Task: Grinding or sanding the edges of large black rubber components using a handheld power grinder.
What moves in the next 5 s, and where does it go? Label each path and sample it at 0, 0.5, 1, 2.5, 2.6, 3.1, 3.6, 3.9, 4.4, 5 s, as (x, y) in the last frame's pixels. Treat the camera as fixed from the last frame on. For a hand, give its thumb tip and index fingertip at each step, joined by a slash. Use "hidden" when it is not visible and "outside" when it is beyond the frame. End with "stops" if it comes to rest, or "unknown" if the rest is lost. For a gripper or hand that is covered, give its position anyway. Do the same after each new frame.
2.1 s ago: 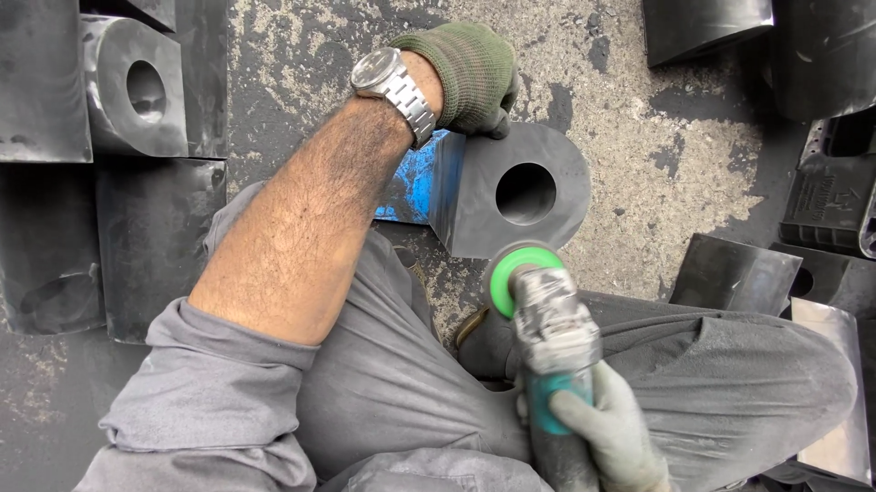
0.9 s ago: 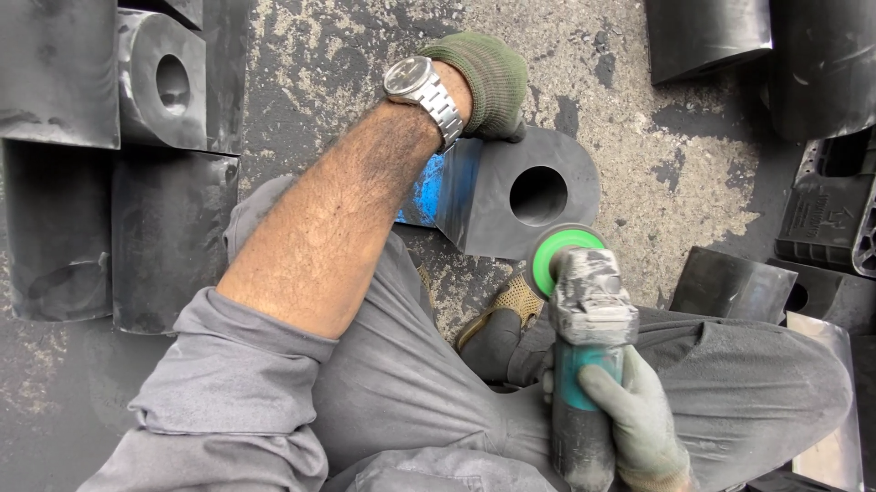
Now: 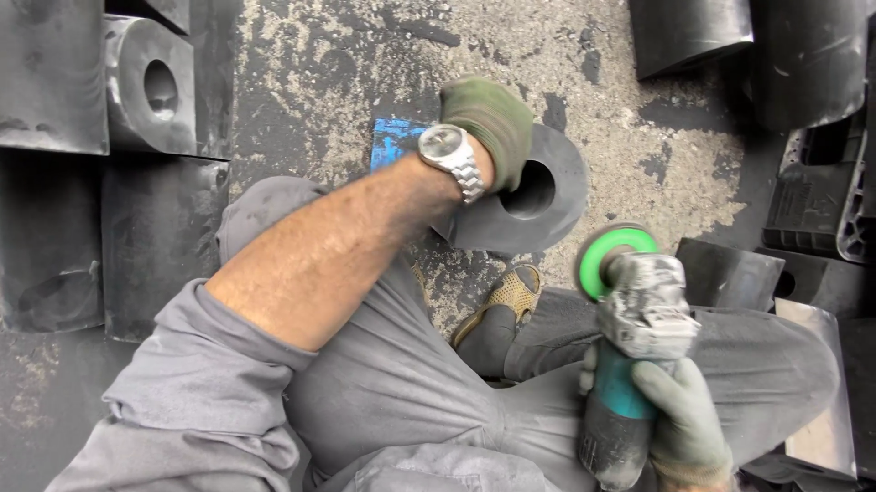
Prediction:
teal angle grinder with green disc: (634, 344) (595, 336) (552, 312) (576, 337) (567, 332) (573, 337) (575, 337) (533, 307) (524, 293) (522, 300)
left hand: (508, 174)/(483, 135) (515, 172)/(591, 116) (532, 167)/(549, 124) (533, 150)/(552, 127) (533, 149)/(551, 126) (535, 147)/(554, 124) (538, 145)/(552, 121) stops
right hand: (648, 371)/(611, 332) (591, 354)/(568, 347) (549, 332)/(538, 320) (563, 360)/(550, 346) (556, 354)/(543, 341) (563, 360)/(553, 346) (560, 359)/(551, 342) (525, 338)/(519, 317) (518, 318)/(512, 300) (514, 323)/(511, 302)

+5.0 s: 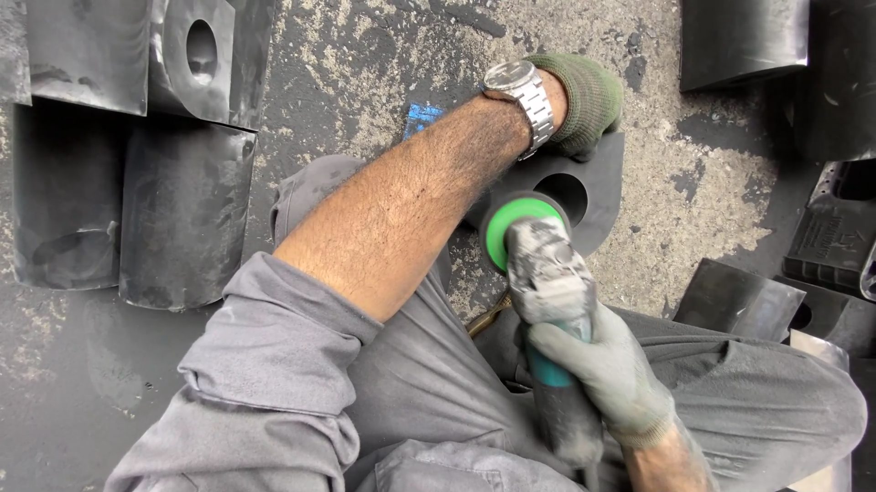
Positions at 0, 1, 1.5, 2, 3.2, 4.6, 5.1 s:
teal angle grinder with green disc: (552, 314) (589, 351) (600, 358) (615, 358) (566, 356) (624, 300) (645, 312)
black rounded rubber block with hole: (554, 190) (546, 199) (546, 202) (542, 201) (541, 199) (540, 200) (546, 207)
left hand: (579, 154)/(593, 134) (573, 159)/(594, 135) (572, 161)/(594, 137) (568, 160)/(595, 133) (572, 156)/(596, 129) (569, 142)/(596, 137) (559, 132)/(567, 134)
right hand: (543, 337)/(538, 315) (587, 371)/(574, 350) (596, 382)/(581, 359) (612, 381)/(591, 359) (556, 383)/(546, 360) (615, 311)/(591, 312) (646, 317)/(614, 309)

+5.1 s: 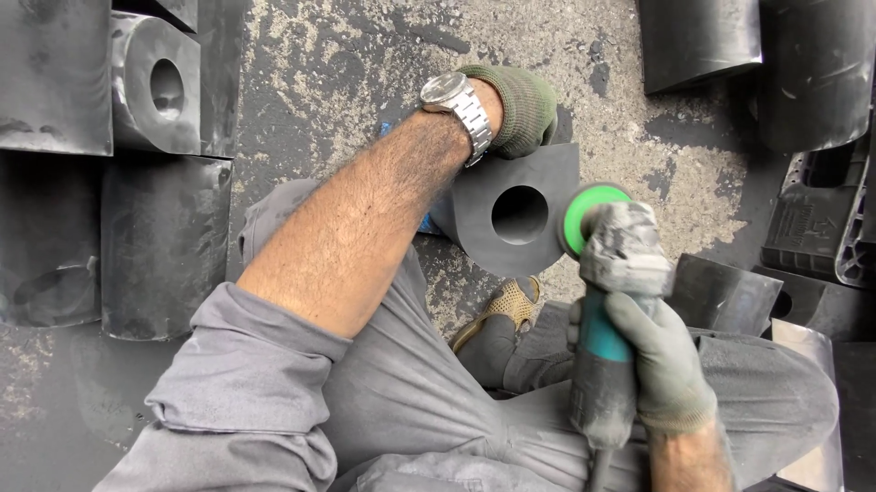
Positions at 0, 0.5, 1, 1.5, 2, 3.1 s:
teal angle grinder with green disc: (613, 301) (601, 374) (562, 374) (527, 360) (525, 369) (549, 366)
black rounded rubber block with hole: (515, 206) (511, 204) (502, 199) (489, 204) (486, 206) (503, 208)
left hand: (520, 132)/(529, 133) (524, 184)/(521, 152) (520, 197)/(563, 201) (490, 198)/(532, 128) (502, 167)/(526, 113) (486, 118)/(500, 94)
right hand: (613, 306)/(585, 301) (594, 401)/(567, 384) (553, 393)/(536, 377) (518, 390)/(505, 369) (526, 394)/(512, 372) (546, 386)/(531, 367)

